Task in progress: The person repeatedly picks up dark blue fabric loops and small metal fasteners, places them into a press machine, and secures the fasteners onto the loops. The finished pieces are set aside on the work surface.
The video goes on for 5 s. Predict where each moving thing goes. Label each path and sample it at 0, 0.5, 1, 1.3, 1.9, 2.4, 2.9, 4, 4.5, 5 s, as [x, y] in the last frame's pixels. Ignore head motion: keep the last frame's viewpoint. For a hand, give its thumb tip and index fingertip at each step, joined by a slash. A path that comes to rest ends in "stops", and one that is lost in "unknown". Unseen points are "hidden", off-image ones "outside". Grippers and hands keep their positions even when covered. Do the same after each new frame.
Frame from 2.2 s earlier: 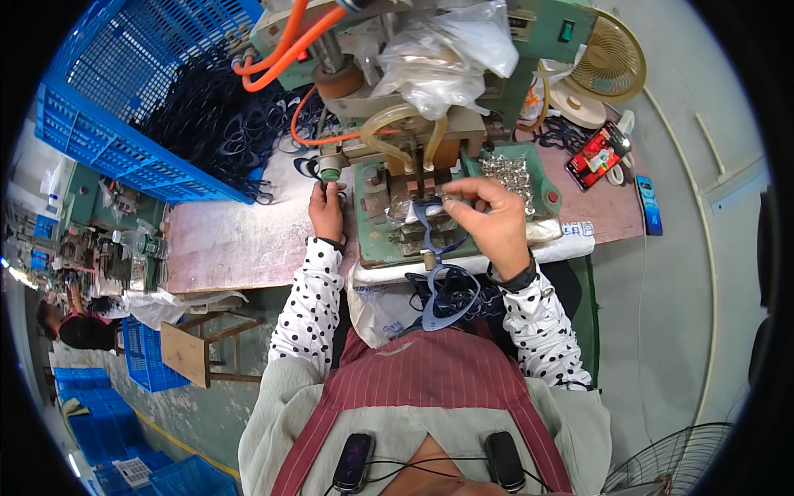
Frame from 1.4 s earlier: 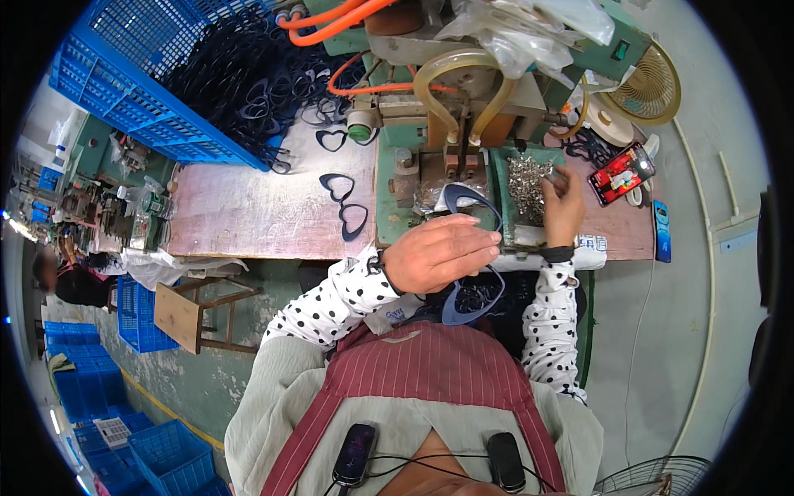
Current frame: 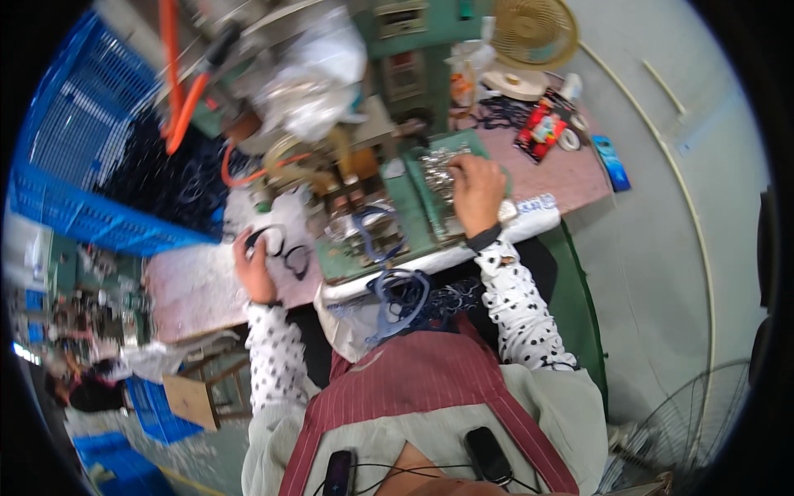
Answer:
large blue plastic crate: [93, 155] [93, 155] [93, 155] [93, 155] [93, 155] [93, 155] [98, 216] [96, 282] stops
heap of navy glasses frames: [167, 174] [167, 174] [167, 174] [167, 174] [167, 174] [167, 174] [169, 167] [175, 222] stops
navy heart-shaped glasses frame: [280, 250] [294, 251] [366, 271] [385, 266] stops
navy heart-shaped glasses frame: [270, 193] [270, 193] [270, 193] [270, 193] [270, 193] [270, 193] [270, 193] [290, 265] hidden hidden
left hand: [264, 240]/[259, 239] [289, 240]/[289, 242] [388, 279]/[385, 256] [409, 281]/[407, 253] [297, 214]/[293, 200] [238, 180]/[224, 184] [240, 195]/[228, 193] [284, 259]/[275, 252] [194, 197]/[172, 176] [258, 255]/[260, 241]
right hand: [451, 169]/[451, 165] [381, 214]/[385, 184] [383, 195]/[393, 162] [473, 174]/[480, 159] [472, 180]/[474, 177] [487, 182]/[492, 178] [488, 174]/[491, 171] [475, 169]/[477, 163] stops

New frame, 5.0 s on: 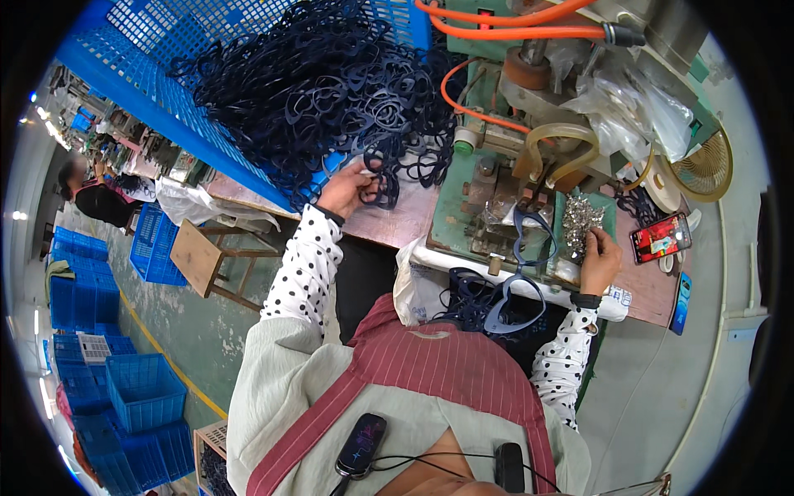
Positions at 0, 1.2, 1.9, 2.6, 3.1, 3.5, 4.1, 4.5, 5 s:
tangled bunch of navy glasses frames: [378, 180] [475, 160] [485, 184] [527, 274] [526, 283] [514, 280] [517, 289] [517, 289] [495, 297]
left hand: [371, 175]/[378, 163] [450, 140]/[454, 133] [465, 163]/[482, 158] [513, 289]/[535, 278] [511, 288]/[533, 272] [494, 319]/[512, 270] [511, 297]/[509, 299] [523, 310]/[514, 311] [500, 326]/[494, 325]
right hand: [590, 235]/[594, 231] [531, 207]/[550, 192] [528, 202]/[553, 187] [606, 224]/[617, 219] [576, 234]/[583, 232] [581, 233]/[587, 231] [586, 228]/[590, 223] [536, 221]/[541, 208] [525, 204]/[550, 182]

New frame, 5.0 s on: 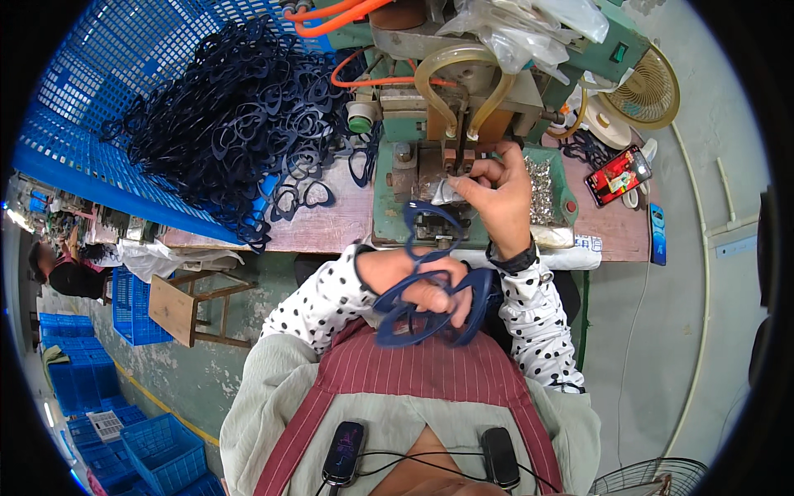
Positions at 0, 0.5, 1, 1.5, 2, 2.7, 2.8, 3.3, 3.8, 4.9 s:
tangled bunch of navy glasses frames: [434, 283] [349, 140] [468, 273] [465, 247] [463, 242] [449, 245] [448, 245] [455, 245] [440, 248] [470, 260]
left hand: [448, 310]/[447, 309] [326, 112]/[363, 124] [447, 290]/[466, 283] [451, 259]/[468, 259] [448, 257]/[468, 259] [412, 223]/[413, 205] [427, 225]/[418, 205] [466, 227]/[443, 223] [450, 238]/[437, 232] [445, 289]/[460, 289]
right hand: [453, 179]/[476, 150] [461, 179]/[488, 151] [510, 176]/[524, 162] [546, 182]/[556, 173] [538, 196]/[549, 186] [544, 191]/[547, 187] [546, 191]/[549, 187] [504, 186]/[502, 176] [456, 179]/[477, 151] [501, 170]/[518, 149]

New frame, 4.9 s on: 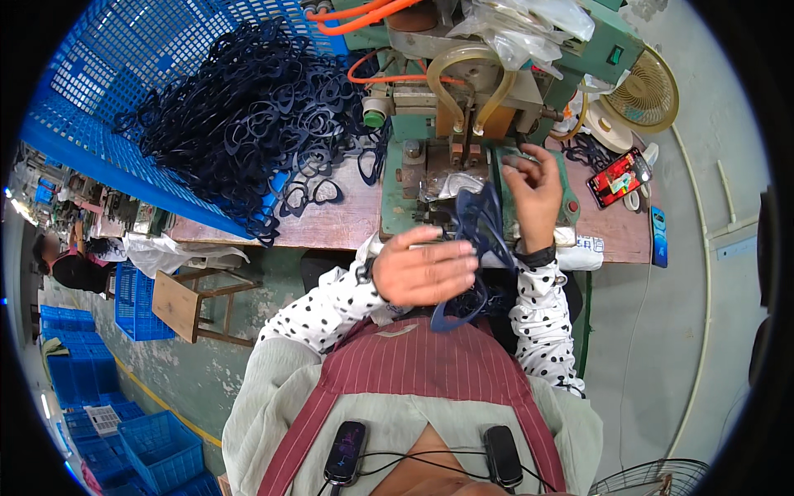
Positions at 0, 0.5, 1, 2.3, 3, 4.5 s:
tangled bunch of navy glasses frames: [475, 252] [479, 263] [478, 254] [474, 238] [479, 239] [492, 239]
left hand: [451, 281]/[466, 280] [451, 281]/[469, 281] [447, 267]/[460, 267] [466, 251]/[466, 243] [471, 254]/[474, 233] [348, 194]/[358, 183]
right hand: [505, 169]/[522, 149] [526, 184]/[529, 174] [532, 189]/[532, 184] [488, 191]/[495, 173] [550, 209]/[544, 194] [547, 192]/[550, 187]

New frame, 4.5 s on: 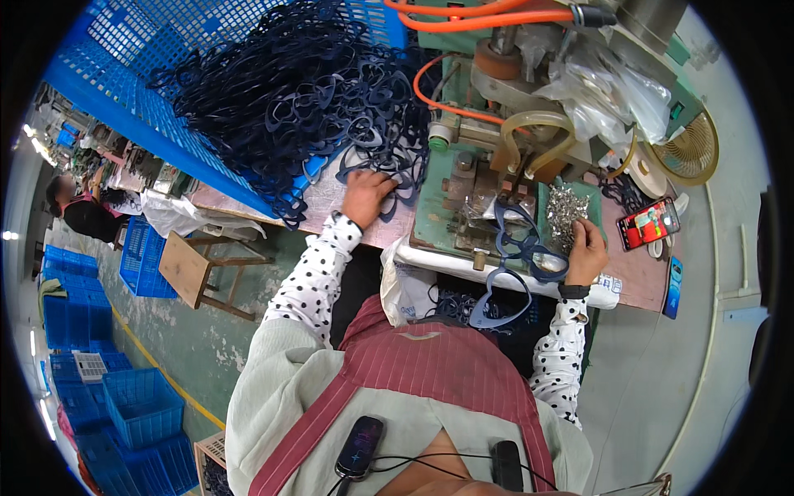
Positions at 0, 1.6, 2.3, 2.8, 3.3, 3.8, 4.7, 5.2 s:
navy heart-shaped glasses frame: [376, 186] [507, 266] [507, 262] [505, 265] [505, 265] [505, 265] hidden hidden
navy heart-shaped glasses frame: hidden [372, 193] [372, 193] [363, 216] [362, 225] [389, 192] [513, 268] [510, 269]
left hand: [381, 190]/[393, 181] [501, 272]/[526, 265] [481, 272]/[509, 265] [365, 253]/[362, 226] [356, 245]/[362, 227] [382, 198]/[378, 188] [502, 271]/[525, 263] [423, 146]/[418, 137]
right hand: [579, 224]/[582, 220] [565, 199]/[585, 187] [577, 223]/[578, 218] [581, 224]/[584, 221] [568, 214]/[568, 211] [514, 205]/[534, 184] [565, 233]/[575, 225] [578, 221]/[581, 219]

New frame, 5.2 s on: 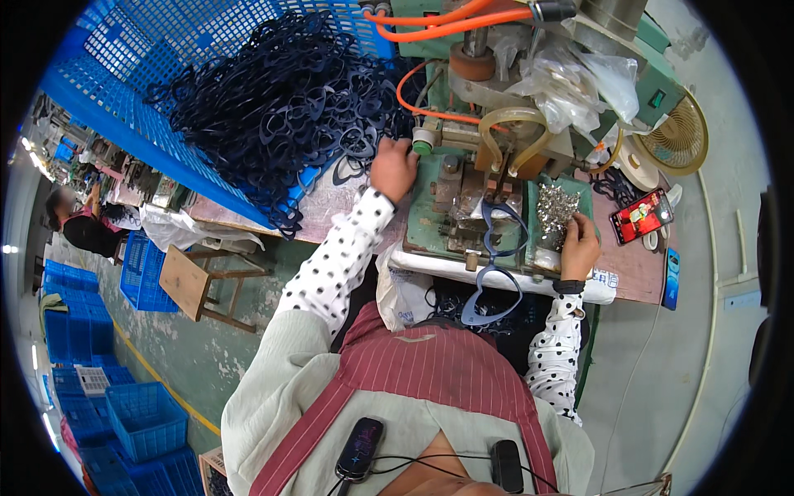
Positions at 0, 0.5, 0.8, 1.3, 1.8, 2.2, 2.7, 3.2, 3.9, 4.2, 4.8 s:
navy heart-shaped glasses frame: hidden [349, 174] [341, 152] [453, 236] [496, 261] [499, 264] [495, 262] [495, 262] [495, 262] hidden hidden
navy heart-shaped glasses frame: hidden hidden hidden hidden hidden hidden [358, 174] [358, 198] [424, 214] [490, 269] [497, 263]
left hand: [413, 152]/[408, 144] [350, 153]/[361, 157] [339, 146]/[337, 139] [449, 237]/[476, 219] [493, 275]/[519, 265] [493, 275]/[520, 266] [370, 179]/[355, 170] [368, 211]/[362, 199] [439, 217]/[454, 191] [491, 271]/[513, 266] [496, 273]/[517, 260]
right hand: [570, 219]/[573, 216] [569, 222]/[572, 217] [544, 207]/[543, 195] [497, 199]/[520, 176] [567, 218]/[579, 209] [559, 223]/[565, 222] [561, 221]/[565, 221] [562, 216]/[563, 211] [497, 198]/[517, 177] [519, 197]/[539, 174] [562, 224]/[569, 222]

